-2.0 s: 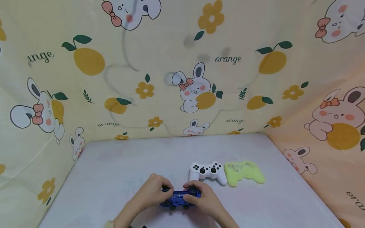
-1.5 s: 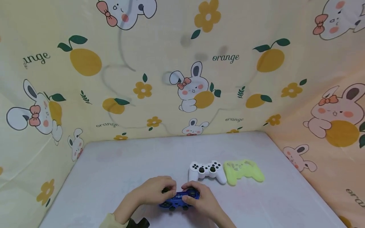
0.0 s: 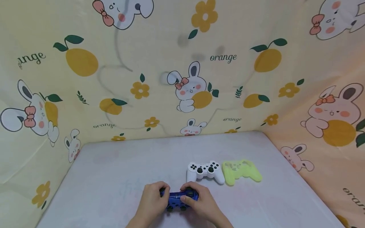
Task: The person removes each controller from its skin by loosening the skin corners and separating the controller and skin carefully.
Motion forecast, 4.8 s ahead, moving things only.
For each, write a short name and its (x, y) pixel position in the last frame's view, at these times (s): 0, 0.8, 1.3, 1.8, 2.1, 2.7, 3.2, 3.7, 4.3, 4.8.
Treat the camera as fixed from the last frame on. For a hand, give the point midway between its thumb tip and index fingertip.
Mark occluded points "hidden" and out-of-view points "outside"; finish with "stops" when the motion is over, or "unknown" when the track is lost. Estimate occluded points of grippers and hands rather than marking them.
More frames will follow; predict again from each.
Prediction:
left hand: (174, 189) (165, 186) (159, 191) (158, 192) (157, 194) (162, 187) (168, 185) (168, 187) stops
right hand: (184, 193) (185, 195) (185, 194) (184, 192) (184, 190) (184, 185) (186, 184) (189, 188) stops

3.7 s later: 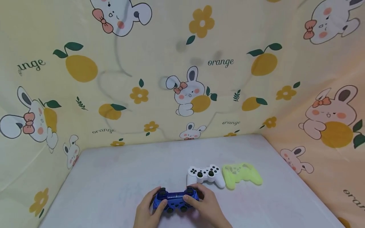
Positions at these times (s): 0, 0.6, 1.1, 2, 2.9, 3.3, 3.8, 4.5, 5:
left hand: (168, 192) (168, 192) (165, 193) (165, 194) (165, 196) (165, 195) (165, 195) (165, 196) (163, 198)
right hand: (189, 192) (192, 191) (191, 190) (192, 195) (193, 196) (192, 194) (191, 194) (193, 198) (195, 200)

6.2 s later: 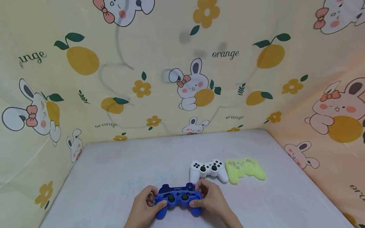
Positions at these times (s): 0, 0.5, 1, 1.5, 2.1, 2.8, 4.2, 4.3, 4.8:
left hand: (166, 198) (167, 198) (166, 199) (166, 196) (172, 196) (174, 194) unknown
right hand: (196, 197) (196, 197) (195, 197) (195, 196) (195, 196) (188, 191) (186, 195) (186, 196) (187, 193)

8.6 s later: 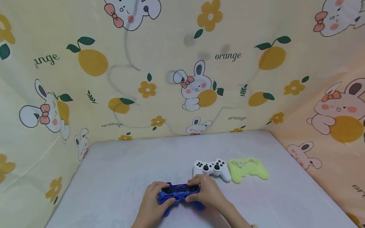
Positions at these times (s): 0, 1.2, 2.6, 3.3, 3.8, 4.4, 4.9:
blue silicone controller skin: (181, 198) (180, 198) (181, 198) (181, 194) (181, 192) (183, 190) (180, 189)
left hand: (177, 193) (169, 202) (169, 205) (169, 205) (169, 206) (170, 208) (169, 197)
right hand: (189, 192) (198, 191) (201, 193) (199, 193) (200, 190) stops

